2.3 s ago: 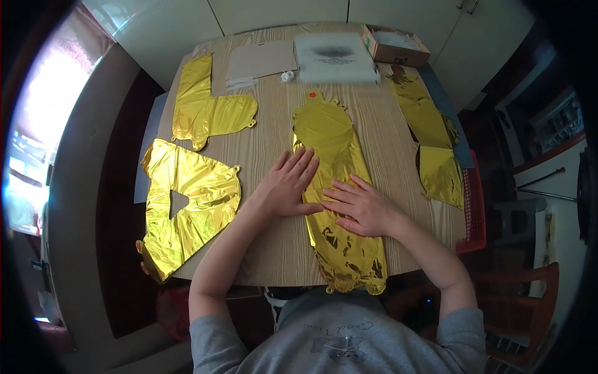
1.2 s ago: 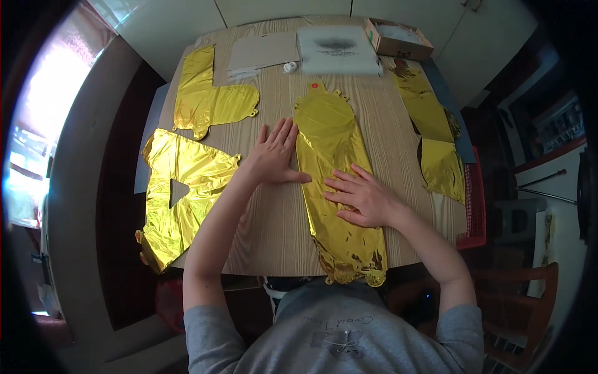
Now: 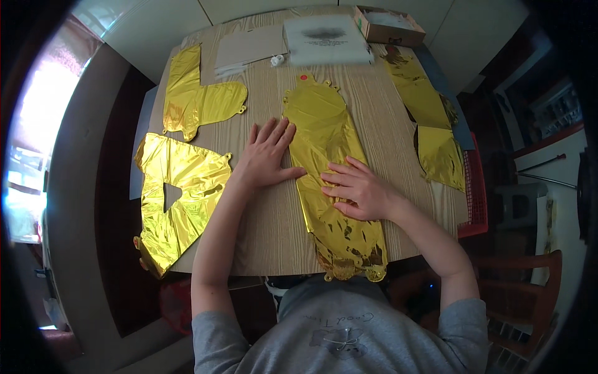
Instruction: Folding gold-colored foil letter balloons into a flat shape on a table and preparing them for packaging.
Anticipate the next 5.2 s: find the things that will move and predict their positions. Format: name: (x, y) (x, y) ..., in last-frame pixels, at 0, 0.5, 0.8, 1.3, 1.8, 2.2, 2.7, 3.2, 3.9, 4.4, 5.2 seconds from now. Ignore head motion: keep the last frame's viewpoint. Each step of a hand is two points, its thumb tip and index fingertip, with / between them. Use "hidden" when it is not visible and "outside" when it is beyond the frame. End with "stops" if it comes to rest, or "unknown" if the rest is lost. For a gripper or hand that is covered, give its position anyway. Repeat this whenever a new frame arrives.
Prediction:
right hand: (337, 206)/(326, 189) (323, 210)/(312, 192) (316, 216)/(301, 193) (315, 205)/(302, 184) (320, 220)/(304, 208) (323, 238)/(307, 225) (326, 249)/(307, 238) (323, 248)/(304, 232) (383, 270)/(377, 265) (391, 267)/(387, 263) (394, 263)/(389, 260)

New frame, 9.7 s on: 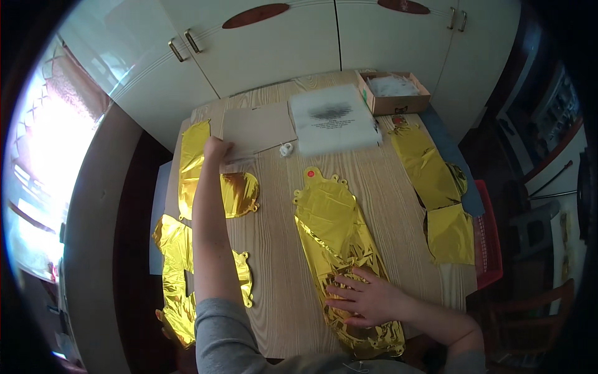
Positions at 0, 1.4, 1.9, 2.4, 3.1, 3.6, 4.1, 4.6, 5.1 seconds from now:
FALL packaging card with gray back: (259, 128) (259, 129) (256, 130) (256, 130) (259, 129) (259, 129) (250, 116) (274, 159) (340, 239)
left hand: (231, 145)/(224, 149) (234, 151)/(224, 152) (233, 175)/(227, 169) (213, 155)/(210, 156) (222, 159)/(231, 147) (224, 158)/(226, 150) (208, 133)/(206, 134) (235, 222)/(235, 219) (306, 294)/(308, 286)

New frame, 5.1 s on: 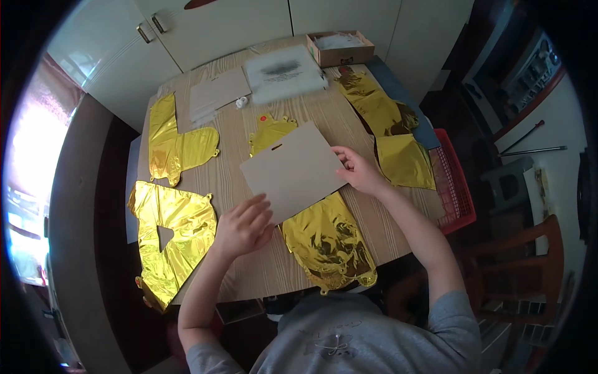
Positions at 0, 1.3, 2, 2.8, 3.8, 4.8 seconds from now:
FALL packaging card with gray back: (294, 171) (293, 180) (293, 181) (299, 181) (301, 216) (300, 231)
left hand: (267, 225)/(267, 214) (290, 212)/(301, 199) (292, 213)/(301, 198) (295, 212)/(303, 197) (286, 250)/(298, 227) (337, 296)/(335, 261)
right hand: (335, 172)/(330, 150) (328, 198)/(326, 169) (326, 196)/(318, 172) (370, 268)/(357, 263) (316, 193)/(318, 184) (319, 202)/(318, 190)

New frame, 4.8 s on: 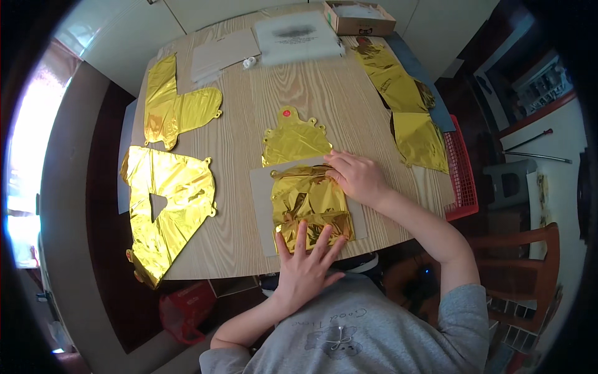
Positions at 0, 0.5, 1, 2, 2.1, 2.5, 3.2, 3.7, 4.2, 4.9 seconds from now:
FALL packaging card with gray back: (306, 204) (306, 204) (306, 204) (310, 200) (315, 179) (365, 61) (346, 140) (336, 135) (336, 135) (331, 129)
right hand: (329, 173)/(329, 160) (348, 228)/(337, 161) (339, 197)/(336, 150) (341, 149)/(339, 146) (347, 133)/(344, 130) (440, 79)/(435, 74) (396, 174)/(392, 166) (350, 207)/(343, 188) (338, 212)/(332, 189) (346, 169)/(335, 138)

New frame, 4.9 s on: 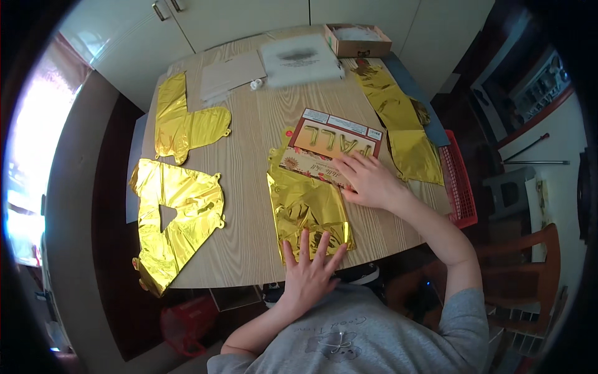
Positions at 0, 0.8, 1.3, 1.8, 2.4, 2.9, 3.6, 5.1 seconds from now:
long folded gold foil letter balloon: (305, 196) (305, 196) (305, 196) (305, 196) (305, 196) (305, 196) (297, 185) (296, 181)
FALL packaging card with gray back: (333, 148) (325, 178) (316, 245) (314, 237) (311, 234) stops
left hand: (335, 282)/(344, 247) (338, 283)/(324, 242) (276, 253)/(253, 219) (269, 244)/(263, 224) (332, 263)/(323, 225) (330, 257)/(321, 220) (329, 253)/(320, 217) (331, 253)/(321, 216)
right hand: (347, 184)/(336, 155) (373, 200)/(364, 189) (359, 295)/(346, 292) (341, 238)/(341, 208) (340, 230)/(338, 202) (328, 194)/(320, 186) (315, 156)/(314, 137) (317, 178)/(321, 164)

